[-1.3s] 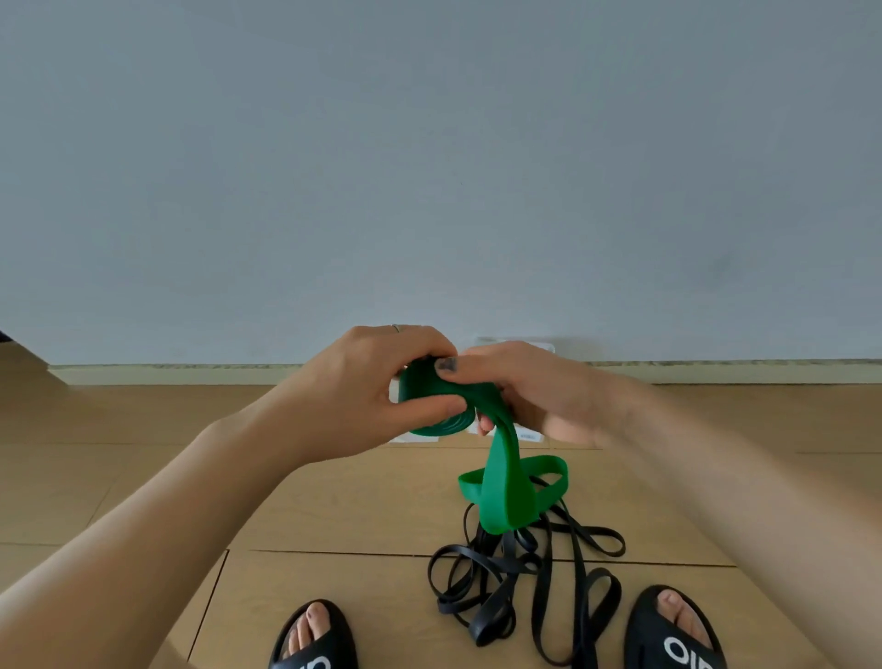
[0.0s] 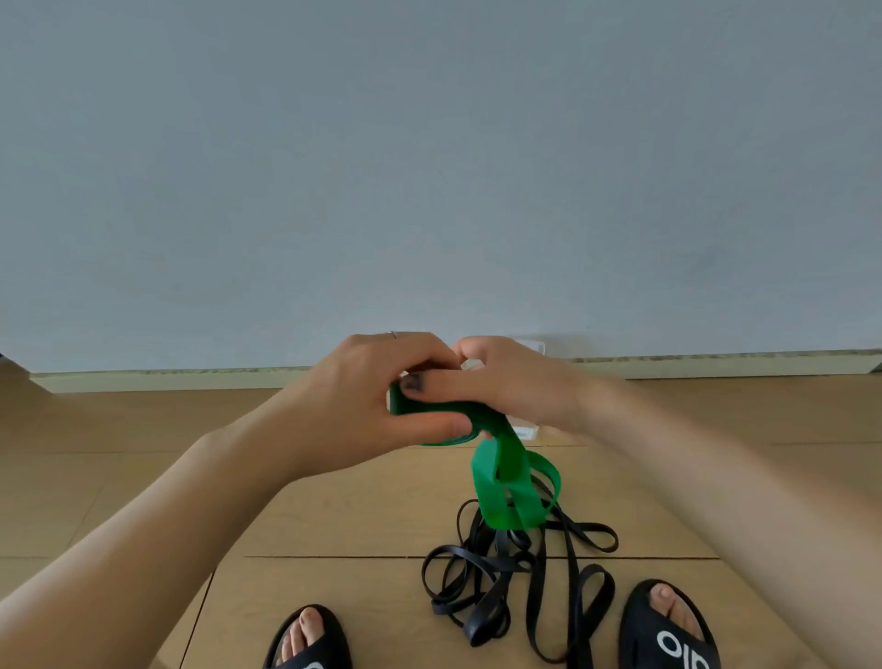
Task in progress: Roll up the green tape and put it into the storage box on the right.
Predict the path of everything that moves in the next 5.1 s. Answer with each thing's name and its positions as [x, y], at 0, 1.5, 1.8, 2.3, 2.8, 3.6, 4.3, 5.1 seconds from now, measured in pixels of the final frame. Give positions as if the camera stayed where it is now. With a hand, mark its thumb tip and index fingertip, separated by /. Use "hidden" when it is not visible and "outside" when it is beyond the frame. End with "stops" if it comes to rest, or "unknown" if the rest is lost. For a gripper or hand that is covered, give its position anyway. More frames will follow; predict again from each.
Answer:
green rubber band tape: [462, 414] [453, 411] [443, 398] [425, 388] [412, 352] [401, 414] [396, 386] [400, 376]
left hand: [463, 422]/[461, 382] [466, 418]/[449, 391] [458, 390]/[457, 370] [442, 384]/[441, 361] [408, 324]/[410, 312] [425, 393]/[423, 384] [404, 357]/[409, 351] [402, 342]/[407, 337]
right hand: [408, 385]/[435, 391] [426, 395]/[442, 386] [438, 373]/[428, 397] [431, 370]/[448, 396] [450, 304]/[486, 347] [424, 376]/[438, 387] [439, 373]/[459, 382] [423, 333]/[397, 369]

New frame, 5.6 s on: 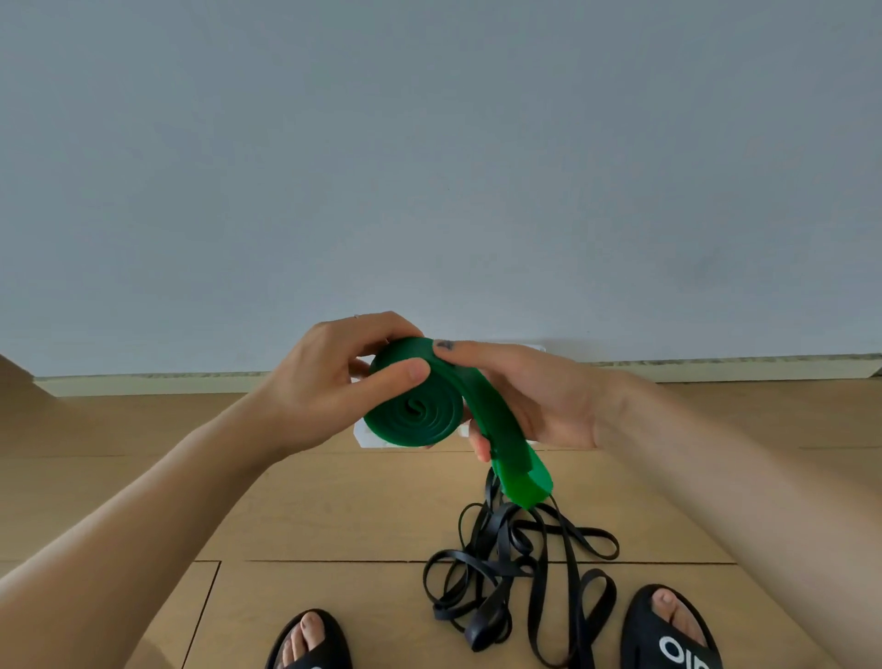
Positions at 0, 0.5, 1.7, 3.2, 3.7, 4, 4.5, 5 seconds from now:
green rubber band tape: [418, 396] [409, 392] [425, 412] [429, 412] [431, 435] [430, 407] [423, 421] [417, 337]
left hand: [421, 358]/[426, 361] [422, 365]/[424, 359] [440, 384]/[443, 372] [451, 391]/[447, 369] [456, 413]/[452, 390] [451, 400]/[445, 373] [451, 391]/[450, 383] [398, 274]/[424, 302]
right hand: [435, 349]/[413, 400] [425, 345]/[403, 393] [425, 361]/[414, 416] [437, 370]/[430, 413] [428, 377]/[435, 427] [428, 364]/[438, 415] [424, 359]/[432, 431] [466, 306]/[441, 298]

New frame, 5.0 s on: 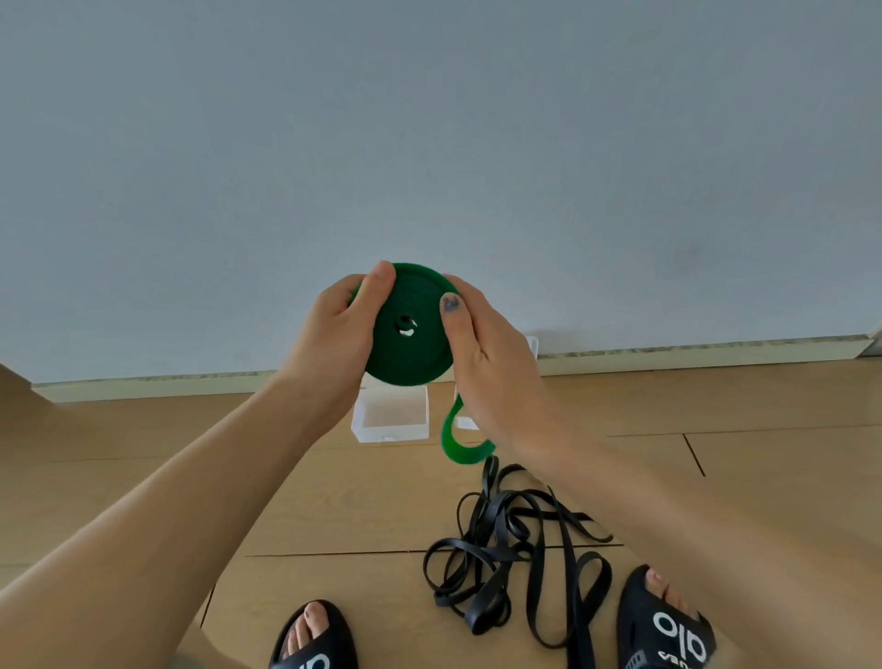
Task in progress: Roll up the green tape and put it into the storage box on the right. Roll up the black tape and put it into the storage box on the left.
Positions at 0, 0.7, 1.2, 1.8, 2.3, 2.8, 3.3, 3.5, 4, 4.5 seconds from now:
green rubber band tape: [407, 326] [478, 278] [489, 328] [487, 398] [480, 400] [483, 406] [483, 404] [482, 401] [489, 404] [489, 404]
left hand: [386, 265]/[413, 293] [440, 234]/[471, 265] [465, 319]/[476, 335] [474, 397]/[459, 421] [479, 411]/[466, 403] [474, 409]/[476, 404] [474, 420]/[478, 401] [462, 424]/[468, 404] [470, 470]/[468, 461] [469, 480]/[470, 471]
right hand: [451, 293]/[429, 288] [523, 264]/[527, 243] [507, 320]/[513, 322] [498, 384]/[501, 388] [490, 389]/[496, 389] [494, 396]/[503, 404] [498, 396]/[507, 397] [498, 406]/[498, 398] [510, 464]/[513, 453] [510, 498]/[504, 493]

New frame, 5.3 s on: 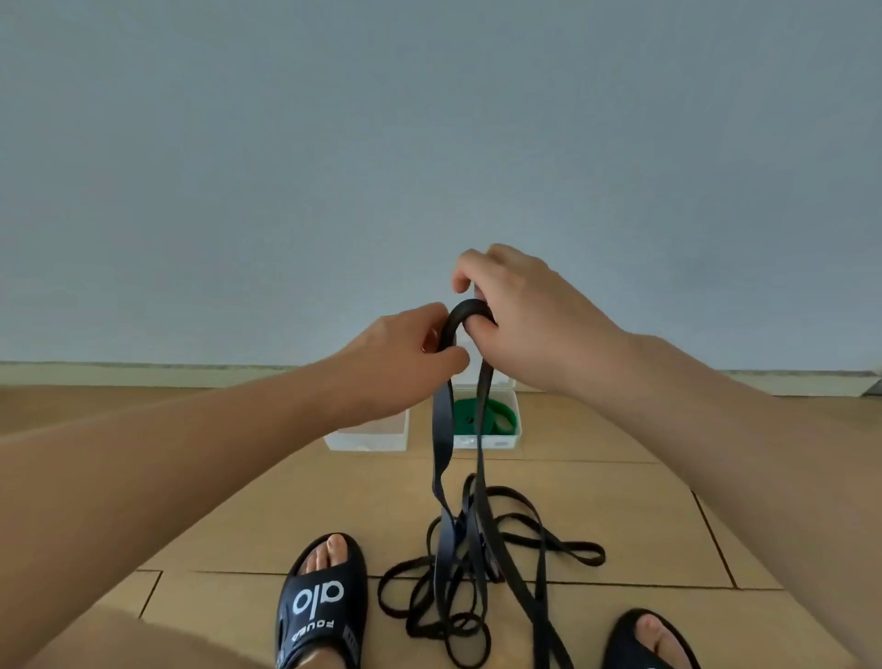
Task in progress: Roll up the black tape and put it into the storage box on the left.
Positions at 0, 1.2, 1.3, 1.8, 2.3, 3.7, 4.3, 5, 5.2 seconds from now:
wide black rubber band tape: [446, 407] [437, 379] [430, 386] [413, 415] [373, 406] [378, 382] [386, 384] [415, 370] [414, 369]
left hand: [458, 350]/[446, 356] [488, 301]/[462, 312] [487, 301]/[461, 316] [466, 348]/[455, 352] [409, 361]/[377, 345] [412, 334]/[408, 384] [443, 302]/[423, 358] [432, 316]/[419, 381] [433, 318]/[415, 376]
right hand: [471, 303]/[457, 290] [538, 274]/[516, 247] [556, 271]/[514, 219] [446, 289]/[450, 327] [577, 204]/[578, 209] [535, 248]/[545, 269] [445, 245]/[414, 297] [526, 218]/[532, 246] [521, 244]/[526, 285]

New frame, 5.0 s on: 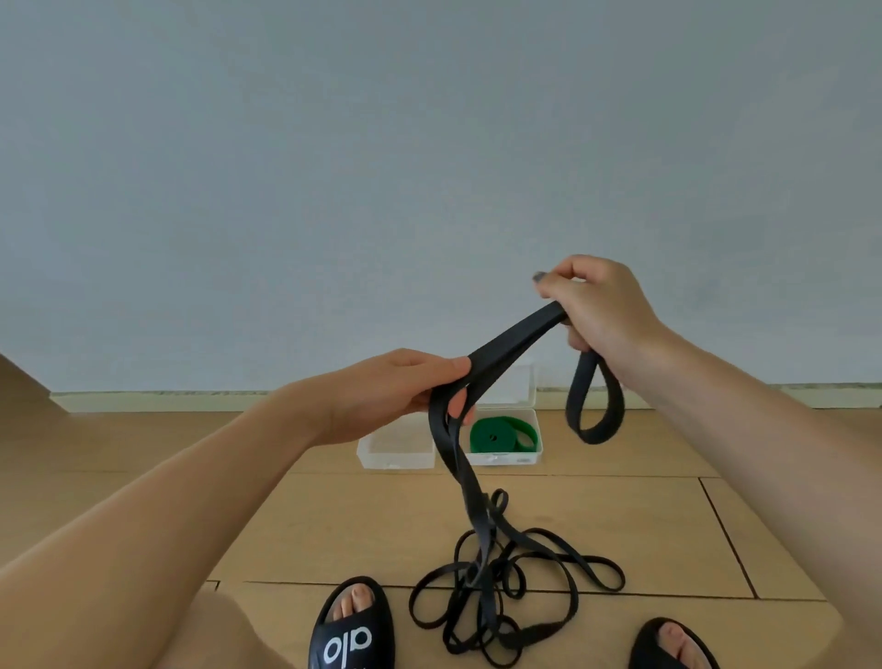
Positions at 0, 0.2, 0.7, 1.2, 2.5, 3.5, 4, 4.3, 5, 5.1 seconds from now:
wide black rubber band tape: [448, 400] [446, 399] [465, 396] [492, 397] [500, 365] [490, 382] [487, 385] [487, 397] [487, 392] [497, 391]
left hand: [465, 361]/[457, 415] [466, 362]/[455, 412] [479, 363]/[458, 416] [473, 389]/[477, 451] [453, 370]/[448, 440] [450, 380]/[437, 461] [450, 365]/[424, 441] [485, 363]/[454, 442] [444, 398]/[429, 449] [450, 383]/[431, 437]
right hand: [540, 275]/[546, 297] [536, 295]/[542, 328] [468, 326]/[481, 358] [585, 258]/[588, 286] [568, 288]/[574, 311] [516, 304]/[529, 317] [522, 314]/[522, 372] [452, 340]/[462, 425] [480, 358]/[526, 389] [460, 357]/[471, 411]

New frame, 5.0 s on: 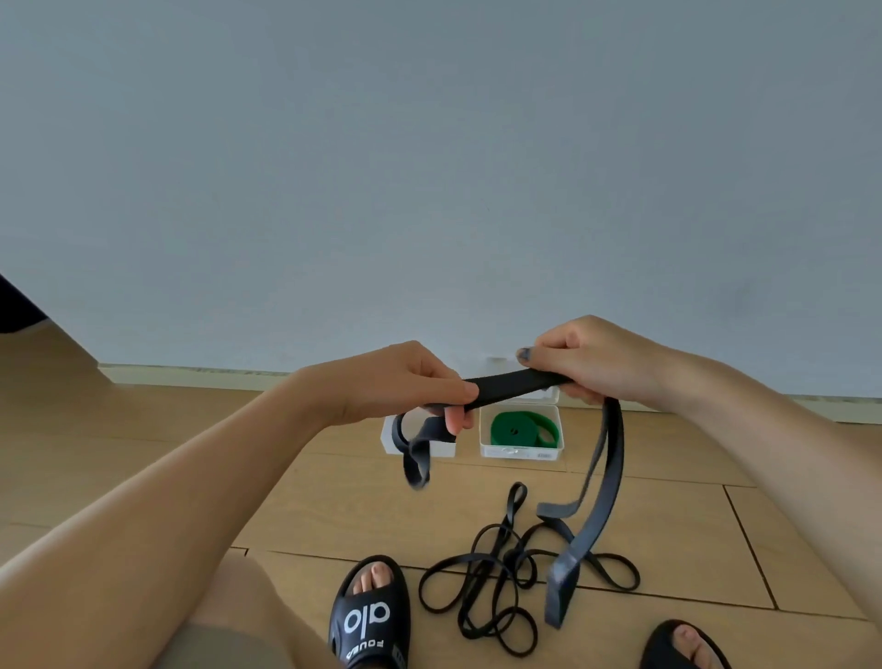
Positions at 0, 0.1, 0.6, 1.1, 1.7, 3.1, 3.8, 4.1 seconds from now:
wide black rubber band tape: [521, 382] [531, 382] [574, 430] [586, 424] [589, 430] [560, 449] [565, 454] [571, 450]
left hand: [479, 386]/[463, 433] [485, 371]/[465, 422] [477, 423]/[489, 386] [450, 425]/[423, 410] [471, 389]/[490, 395] [491, 374]/[488, 384] [484, 384]/[476, 390] [462, 397]/[452, 393]
right hand: [515, 349]/[559, 382] [496, 347]/[504, 400] [491, 340]/[522, 384] [498, 335]/[527, 372] [492, 345]/[507, 390] [481, 356]/[515, 400] [474, 366]/[510, 413] [510, 345]/[527, 380]

